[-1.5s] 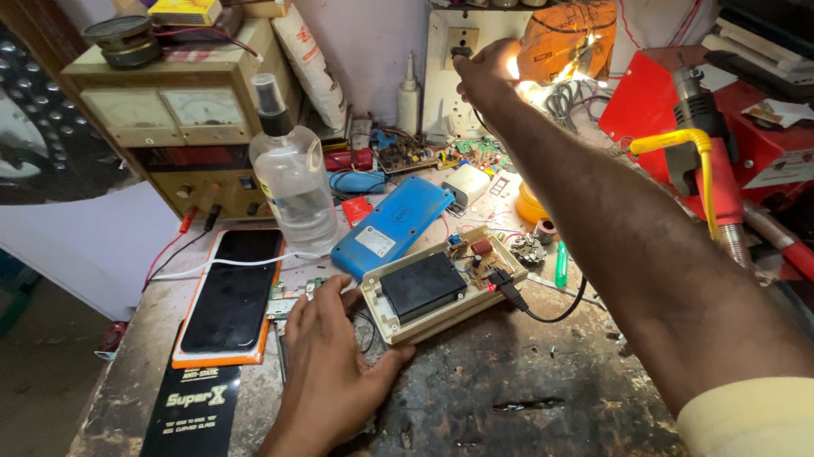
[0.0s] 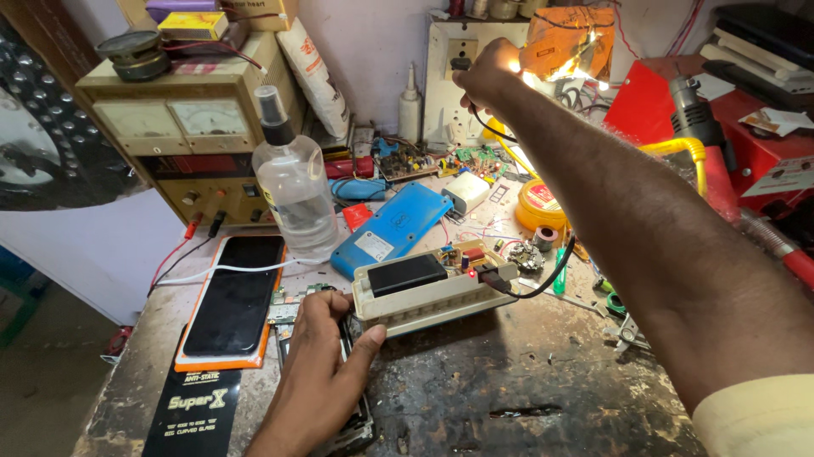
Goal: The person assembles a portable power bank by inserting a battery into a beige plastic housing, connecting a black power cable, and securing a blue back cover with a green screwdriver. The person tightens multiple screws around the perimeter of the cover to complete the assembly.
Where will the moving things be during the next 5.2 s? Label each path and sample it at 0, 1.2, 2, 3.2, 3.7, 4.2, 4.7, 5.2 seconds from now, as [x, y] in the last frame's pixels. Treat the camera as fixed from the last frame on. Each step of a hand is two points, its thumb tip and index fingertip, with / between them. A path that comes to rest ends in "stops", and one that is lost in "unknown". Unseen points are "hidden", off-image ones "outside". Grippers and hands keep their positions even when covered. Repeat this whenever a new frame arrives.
beige plastic housing with battery: [432, 289] [435, 289] [436, 289] [444, 297] [455, 302] [468, 293] [461, 296] [458, 297]
black power cable: [549, 282] [552, 282] [555, 281] [597, 343] [569, 369] [677, 411] [674, 405] [664, 406]
left hand: [377, 331]/[341, 309] [379, 331]/[344, 304] [379, 333]/[346, 311] [403, 360]/[362, 307] [464, 368]/[403, 250] [471, 340]/[433, 248] [472, 345]/[420, 262] [472, 346]/[420, 266]
right hand: [451, 71]/[469, 79] [451, 69]/[467, 80] [456, 71]/[476, 83] [467, 140]/[489, 154] [554, 289]/[578, 292] [520, 348]/[533, 332] [510, 324]/[521, 303] [503, 317]/[511, 302]

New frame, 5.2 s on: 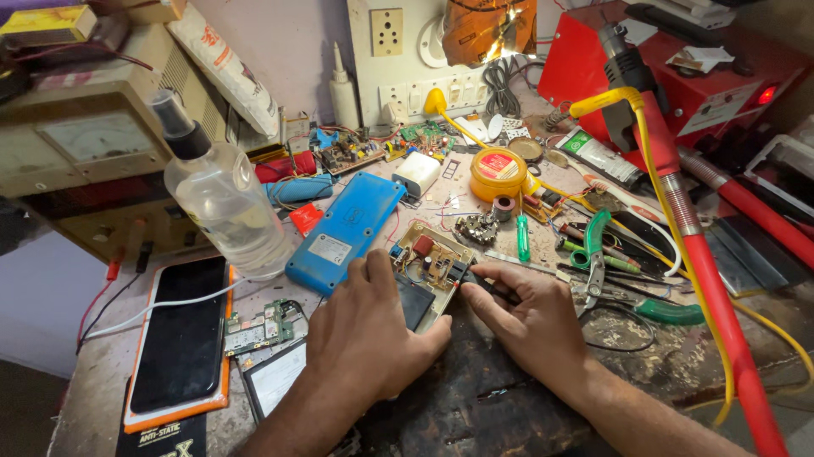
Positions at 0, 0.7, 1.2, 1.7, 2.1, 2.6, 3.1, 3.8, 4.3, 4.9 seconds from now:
beige plastic housing with battery: [422, 279] [426, 286] [418, 287] [423, 299] [419, 314] [412, 317] [408, 311] [403, 310] [416, 305] [421, 301]
black power cable: [630, 345] [631, 342] [633, 347] [544, 341] stops
left hand: [444, 326]/[378, 255] [449, 330]/[386, 264] [442, 326]/[397, 250] [445, 348]/[404, 252] [414, 299]/[418, 280] [373, 263]/[380, 249] [342, 235]/[341, 216] [370, 302]/[364, 279] [404, 306]/[381, 254] [395, 311]/[378, 273]
right hand: [470, 290]/[476, 273] [475, 301]/[483, 281] [474, 320]/[470, 290] [470, 266]/[445, 242] [468, 279]/[439, 252] [455, 272]/[423, 254] [449, 252]/[423, 241] [447, 331]/[391, 242] [463, 336]/[422, 231] [408, 221]/[341, 172]

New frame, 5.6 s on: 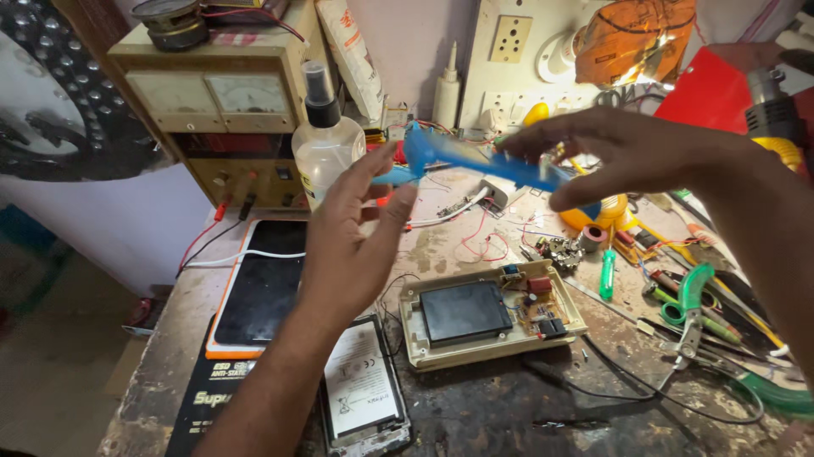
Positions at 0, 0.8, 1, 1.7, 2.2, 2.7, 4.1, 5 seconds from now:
beige plastic housing with battery: [491, 315] [491, 315] [491, 315] [491, 315] [491, 315] [491, 315] [497, 335] [489, 341]
blue back cover: [490, 165] [529, 211] [527, 211] [525, 223] [525, 224] [524, 238] [481, 314] [491, 310]
left hand: [409, 189]/[392, 144] [421, 209]/[436, 194] [417, 209]/[433, 193] [406, 204]/[430, 216] [412, 204]/[435, 223] [412, 208]/[435, 237] [489, 250]/[495, 199] [289, 334]/[277, 296]
right hand: [559, 209]/[515, 151] [565, 167]/[518, 216] [567, 167]/[515, 211] [563, 172]/[516, 227] [560, 172]/[516, 231] [575, 201]/[522, 224] [542, 324]/[501, 251] [539, 336]/[491, 259]

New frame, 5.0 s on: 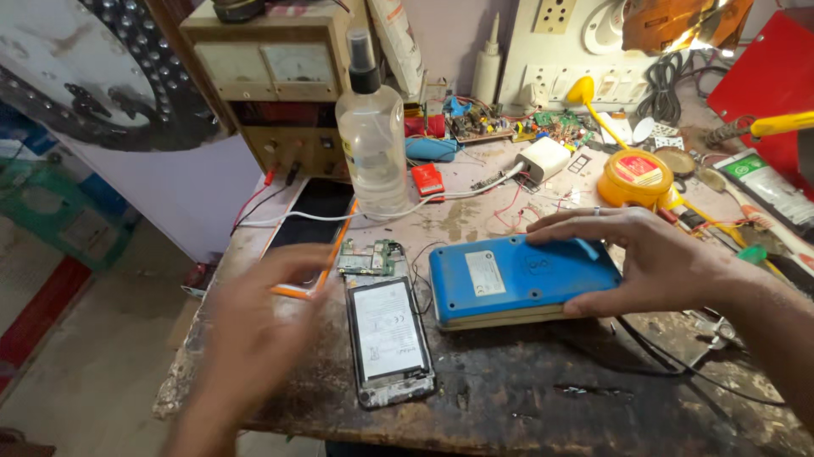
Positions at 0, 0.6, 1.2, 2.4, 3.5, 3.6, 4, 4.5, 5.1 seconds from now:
beige plastic housing with battery: [521, 315] [523, 318] [521, 321] [517, 324] [561, 322] [550, 324] [547, 330] [560, 316] [558, 335]
blue back cover: [524, 275] [524, 276] [523, 277] [518, 280] [531, 279] [534, 283] [535, 286] [541, 275] [549, 292]
left hand: [331, 292]/[321, 258] [462, 348]/[441, 214] [456, 346]/[443, 238] [444, 345]/[440, 245] [553, 339]/[525, 217] [536, 348]/[518, 238] [534, 352]/[521, 236] [585, 348]/[549, 195] [568, 352]/[540, 248]
right hand: [574, 313]/[528, 235] [571, 318]/[536, 240] [571, 329]/[532, 238] [611, 322]/[572, 229] [583, 291]/[582, 282] [590, 290]/[588, 279] [623, 360]/[612, 334] [645, 282]/[633, 274] [597, 258]/[589, 248]

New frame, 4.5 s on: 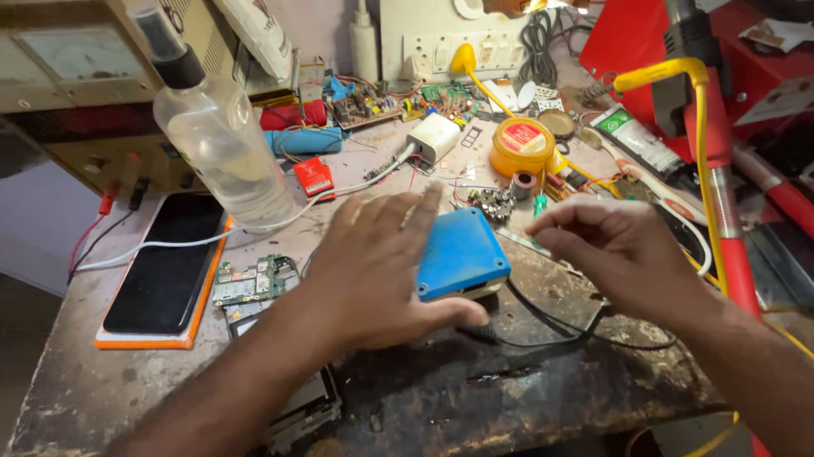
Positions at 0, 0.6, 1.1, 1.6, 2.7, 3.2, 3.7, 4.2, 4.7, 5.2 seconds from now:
blue back cover: [439, 258] [454, 270] [448, 278] [446, 296] [440, 282] [438, 286] [450, 289] [449, 294] [451, 286] [449, 285]
green screwdriver: [541, 202] [541, 202] [541, 202] [541, 202] [541, 202] [557, 164] [488, 132] [471, 130] [481, 139] [473, 142]
left hand: [490, 323]/[434, 172] [478, 327]/[440, 226] [490, 329]/[438, 224] [472, 359]/[440, 235] [480, 328]/[425, 242] [480, 344]/[420, 266] [503, 351]/[429, 266] [496, 369]/[429, 260] [479, 364]/[427, 257] [464, 346]/[434, 253]
right hand: [539, 243]/[529, 237] [494, 227]/[487, 218] [494, 242]/[482, 228] [530, 226]/[518, 219] [584, 239]/[576, 220] [564, 202]/[552, 173] [531, 166]/[530, 108] [507, 203]/[503, 128] [495, 209]/[476, 124] [493, 216]/[467, 131]

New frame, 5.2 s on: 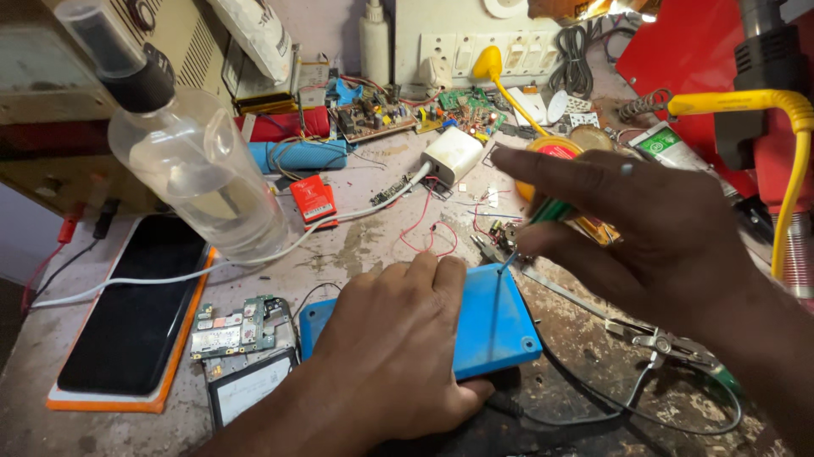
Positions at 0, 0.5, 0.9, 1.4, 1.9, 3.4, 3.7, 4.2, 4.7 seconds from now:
beige plastic housing with battery: hidden hidden hidden hidden hidden [466, 320] [457, 325] [463, 325] [482, 331]
blue back cover: [464, 322] [465, 318] [462, 321] [460, 318] [459, 321] [438, 280] [434, 281] [433, 284] [455, 287]
green screwdriver: [544, 218] [539, 229] [539, 215] [541, 213] [540, 225] [556, 262] [553, 253] [554, 249] [590, 248]
left hand: [481, 395]/[448, 283] [483, 395]/[446, 272] [484, 392]/[451, 270] [483, 389]/[452, 271] [491, 383]/[454, 266] [455, 347]/[415, 237] [443, 351]/[418, 218] [438, 355]/[422, 215] [471, 351]/[450, 207]
right hand: [524, 256]/[502, 159] [530, 260]/[507, 171] [520, 245]/[520, 159] [520, 248]/[528, 160] [524, 253]/[527, 183] [531, 277]/[528, 187] [535, 279]/[515, 173] [529, 268]/[512, 174] [552, 269]/[528, 176]

